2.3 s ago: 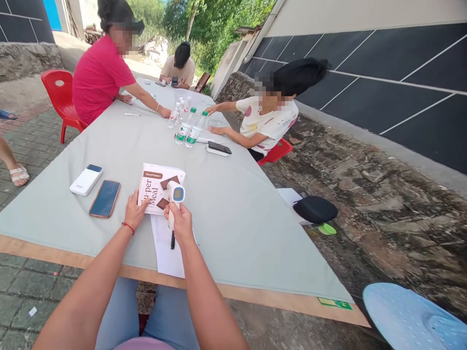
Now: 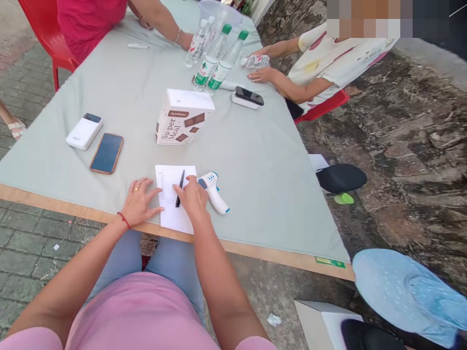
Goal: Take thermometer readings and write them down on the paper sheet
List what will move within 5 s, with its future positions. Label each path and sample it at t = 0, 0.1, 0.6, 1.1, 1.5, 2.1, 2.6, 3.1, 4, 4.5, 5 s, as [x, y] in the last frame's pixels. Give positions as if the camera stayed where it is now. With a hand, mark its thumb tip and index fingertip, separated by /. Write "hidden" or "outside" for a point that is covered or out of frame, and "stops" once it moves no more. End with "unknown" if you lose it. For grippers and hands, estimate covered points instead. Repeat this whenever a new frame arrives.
black pen: [180, 189] [182, 188] [200, 210] [194, 203] [190, 206] [188, 205] [189, 205] [190, 205] [191, 205] [191, 209] [176, 195]
left hand: [164, 207]/[162, 190] [163, 208]/[162, 191] [164, 209]/[164, 193] [162, 206]/[163, 195] [164, 206]/[162, 197] [164, 206]/[162, 197] [164, 206]/[162, 197] [164, 206]/[162, 197] [163, 206]/[162, 197] [163, 206]/[162, 196] [156, 187]/[156, 174]
right hand: [178, 185]/[184, 180] [179, 184]/[181, 176] [192, 197]/[185, 191] [171, 202]/[170, 202] [169, 203]/[167, 203] [169, 204]/[167, 205] [169, 203]/[168, 204] [170, 203]/[168, 204] [172, 203]/[170, 204] [175, 201]/[172, 201] [195, 182]/[187, 171]

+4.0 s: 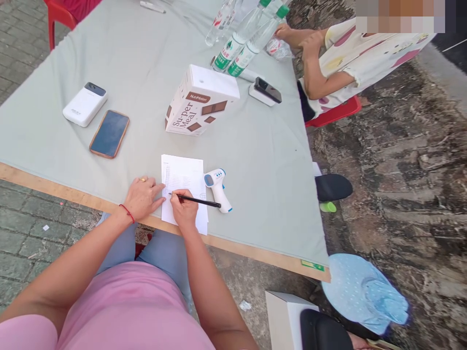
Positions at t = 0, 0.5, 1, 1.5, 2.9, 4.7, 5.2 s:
white and brown Super Meal box: [200, 100] [200, 100] [200, 100] [198, 95] [169, 135] hidden [200, 100]
white and blue infrared thermometer: [217, 190] [217, 190] [217, 190] [209, 180] hidden [216, 184] [223, 195]
black pen: [196, 200] [196, 204] [181, 187] [181, 187] [181, 187] [181, 187] [185, 185]
left hand: [164, 198]/[163, 188] [164, 198]/[163, 187] [158, 177]/[159, 163] [179, 117]/[169, 101] [151, 147]/[145, 135] unknown
right hand: [174, 195]/[172, 197] [178, 194]/[174, 194] [200, 176]/[193, 163] [204, 189]/[210, 181] unknown

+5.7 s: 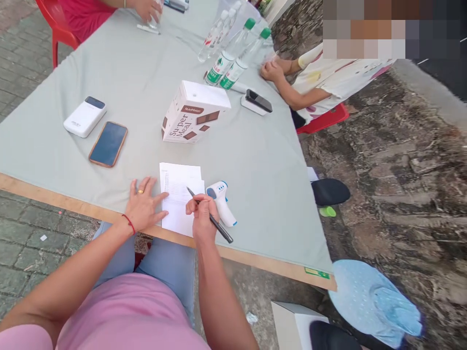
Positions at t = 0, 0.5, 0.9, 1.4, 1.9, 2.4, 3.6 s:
black pen: [209, 215] [194, 211] [197, 209] [193, 211] [194, 212] stops
right hand: [198, 201]/[192, 195] [177, 204]/[180, 202] [174, 204]/[175, 205] [172, 206]/[172, 207] [172, 206]/[173, 208] stops

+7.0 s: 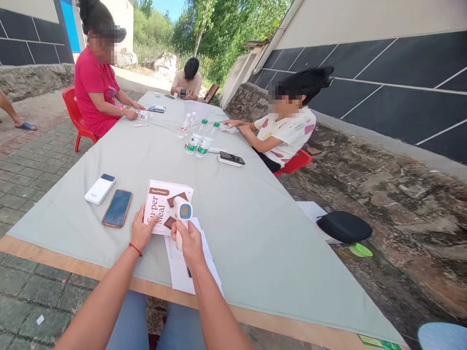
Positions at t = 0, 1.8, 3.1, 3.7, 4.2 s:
white and brown Super Meal box: [168, 207] [183, 178] stops
white and blue infrared thermometer: [183, 216] [232, 247] [236, 258] stops
black pen: [189, 271] [189, 271] [203, 265] [199, 267] [197, 267]
left hand: [155, 215]/[147, 203] [172, 191]/[163, 180] [178, 269]/[174, 248] [174, 265]/[175, 248] [175, 266]/[175, 248]
right hand: [176, 219]/[174, 229] [230, 256]/[235, 248] [184, 259]/[182, 259] [179, 264]/[178, 265] [180, 264]/[178, 266]

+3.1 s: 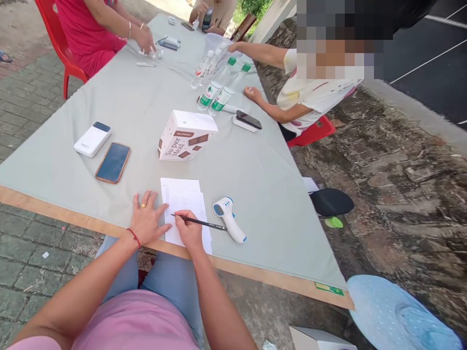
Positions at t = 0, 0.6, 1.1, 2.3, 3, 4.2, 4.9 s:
white and brown Super Meal box: [187, 135] [187, 135] [187, 135] [187, 135] [187, 135] [187, 135] [177, 146]
white and blue infrared thermometer: [229, 218] [229, 218] [229, 218] [229, 218] [229, 218] [224, 211] [225, 195]
black pen: [198, 222] [193, 224] [191, 224] [196, 224] [196, 224] [188, 204] [188, 204]
right hand: [177, 216]/[175, 216] [172, 220]/[170, 221] [172, 221]/[170, 222] [174, 220]/[172, 221] [176, 220]/[174, 221] [221, 219]/[227, 210] [212, 204]/[205, 207]

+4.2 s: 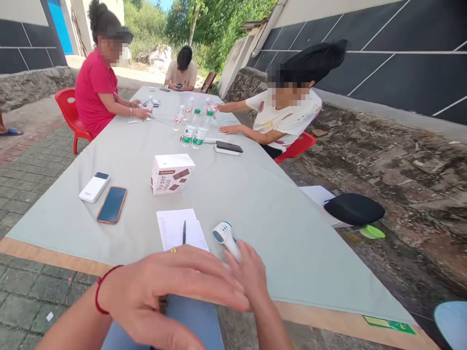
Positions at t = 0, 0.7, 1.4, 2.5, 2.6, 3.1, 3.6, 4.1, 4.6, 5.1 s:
white and brown Super Meal box: [172, 174] [167, 185] [158, 199] [158, 199] [159, 198] [179, 161] [182, 166] stops
white and blue infrared thermometer: [227, 240] [211, 226] [174, 208] [211, 235] [225, 244] [250, 246] [227, 227] [222, 234] stops
black pen: [184, 232] [184, 232] [184, 232] [184, 232] [184, 232] [184, 232] [184, 232] [187, 241] [198, 240] [198, 247]
right hand: [228, 250]/[232, 239] [204, 235]/[200, 239] [167, 212]/[167, 219] [206, 243]/[197, 247] [218, 253]/[210, 255] [241, 253]/[233, 253] [223, 238]/[225, 226] [191, 233]/[194, 230] [191, 234]/[190, 225] [179, 241]/[180, 240]

